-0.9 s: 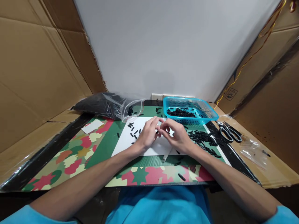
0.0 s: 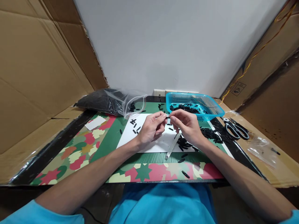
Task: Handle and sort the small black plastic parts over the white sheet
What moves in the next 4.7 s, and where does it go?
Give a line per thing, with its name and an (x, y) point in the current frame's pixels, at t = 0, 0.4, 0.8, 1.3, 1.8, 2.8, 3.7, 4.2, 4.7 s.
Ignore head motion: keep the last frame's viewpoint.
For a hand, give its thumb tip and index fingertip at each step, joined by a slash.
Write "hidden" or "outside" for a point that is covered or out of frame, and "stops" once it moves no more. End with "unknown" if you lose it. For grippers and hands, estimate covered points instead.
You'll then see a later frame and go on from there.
left hand: (168, 113)/(165, 123) (168, 113)/(164, 123) (166, 114)/(165, 122) (166, 113)/(164, 123) (160, 110)/(158, 119) (157, 111)/(165, 113) (171, 115)/(165, 123) (168, 112)/(166, 122) (168, 112)/(166, 121)
right hand: (171, 118)/(169, 119) (171, 117)/(170, 118) (171, 118)/(171, 118) (171, 119)/(171, 118) (168, 121)/(168, 123) (157, 136)/(155, 139) (169, 120)/(169, 119) (170, 119)/(170, 119) (171, 118)/(170, 118)

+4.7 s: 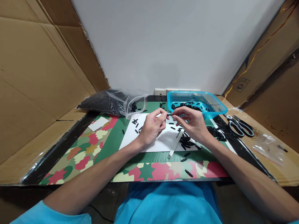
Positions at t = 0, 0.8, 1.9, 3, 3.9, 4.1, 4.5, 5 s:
thin metal ruler: (176, 144) (176, 144) (181, 127) (191, 110) (190, 117) (193, 127) (191, 133) (188, 137)
left hand: (169, 111)/(167, 120) (169, 112)/(167, 123) (166, 110)/(167, 120) (169, 114)/(170, 124) (167, 117)/(165, 128) (166, 116)/(165, 126) stops
right hand: (173, 116)/(172, 116) (172, 116)/(172, 119) (174, 129)/(176, 130) (187, 112)/(191, 109) (179, 117)/(178, 119) (177, 122)/(177, 124) (175, 123)/(173, 125) (174, 122)/(172, 126)

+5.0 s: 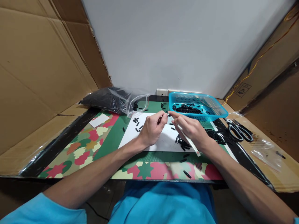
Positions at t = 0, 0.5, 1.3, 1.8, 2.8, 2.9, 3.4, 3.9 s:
thin metal ruler: (188, 138) (195, 125) (195, 126) (189, 137) (167, 145) stops
right hand: (175, 123)/(173, 127) (176, 120)/(181, 122) (175, 122)/(182, 124) (173, 123)/(172, 126) (170, 130)/(171, 135) (170, 130)/(169, 134) (175, 120)/(171, 118) (177, 119)/(174, 121)

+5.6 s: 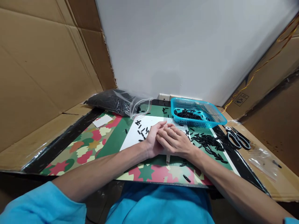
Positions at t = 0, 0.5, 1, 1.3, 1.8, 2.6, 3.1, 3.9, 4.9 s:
thin metal ruler: (168, 159) (168, 159) (168, 159) (168, 159) (168, 159) (168, 159) (168, 159) (168, 159) (166, 148)
small black plastic part: hidden hidden hidden hidden (186, 113) (173, 121) (175, 121) (173, 119) (170, 118)
left hand: (167, 122)/(172, 125) (167, 120)/(172, 126) (169, 121)/(167, 130) (175, 124)/(171, 131) (174, 148)/(169, 150) (167, 122)/(161, 128) (166, 126)/(165, 128) (174, 117)/(166, 121) (165, 113)/(159, 117)
right hand: (161, 137)/(157, 136) (160, 137)/(156, 136) (169, 144)/(159, 142) (183, 123)/(179, 120) (191, 115)/(185, 113) (175, 123)/(179, 115) (177, 122)/(182, 110) (175, 121)/(176, 118) (171, 140)/(168, 146)

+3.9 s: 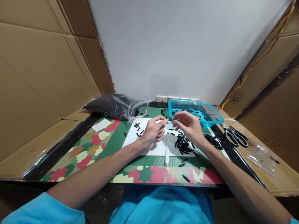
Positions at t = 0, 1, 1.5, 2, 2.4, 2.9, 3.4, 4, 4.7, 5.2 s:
thin metal ruler: (167, 149) (164, 149) (189, 121) (187, 128) (186, 134) (172, 140) (161, 148) stops
left hand: (171, 118)/(164, 123) (162, 115)/(157, 118) (167, 118)/(162, 121) (169, 120)/(162, 123) (169, 119)/(162, 122) (168, 118)/(164, 122) (173, 124)/(171, 129) (167, 117)/(171, 130) (170, 118)/(170, 127) (174, 121)/(169, 126)
right hand: (173, 122)/(173, 119) (170, 141)/(167, 147) (182, 122)/(180, 121) (179, 127)/(175, 124) (178, 128)/(174, 128) (172, 132)/(170, 137) (174, 126)/(173, 125) (176, 122)/(177, 121) (175, 123)/(173, 122) (176, 120)/(175, 120)

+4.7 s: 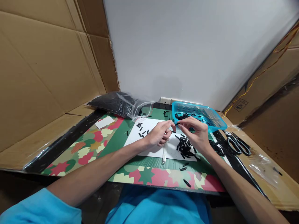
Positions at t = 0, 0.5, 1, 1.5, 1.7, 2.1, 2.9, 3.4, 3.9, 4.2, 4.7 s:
left hand: (175, 120)/(173, 130) (179, 123)/(173, 128) (179, 123)/(171, 130) (179, 122)/(170, 129) (178, 122)/(172, 131) (177, 121)/(171, 129) (168, 117)/(174, 124) (162, 116)/(163, 118) (166, 134)/(165, 133) (159, 141)/(158, 142) (173, 126)/(169, 132)
right hand: (180, 125)/(177, 124) (180, 123)/(179, 123) (179, 124)/(178, 128) (178, 125)/(177, 130) (179, 125)/(178, 130) (178, 125)/(177, 126) (179, 130)/(179, 129) (166, 144)/(165, 145) (173, 132)/(174, 132) (174, 132)/(173, 132) (174, 130)/(172, 126)

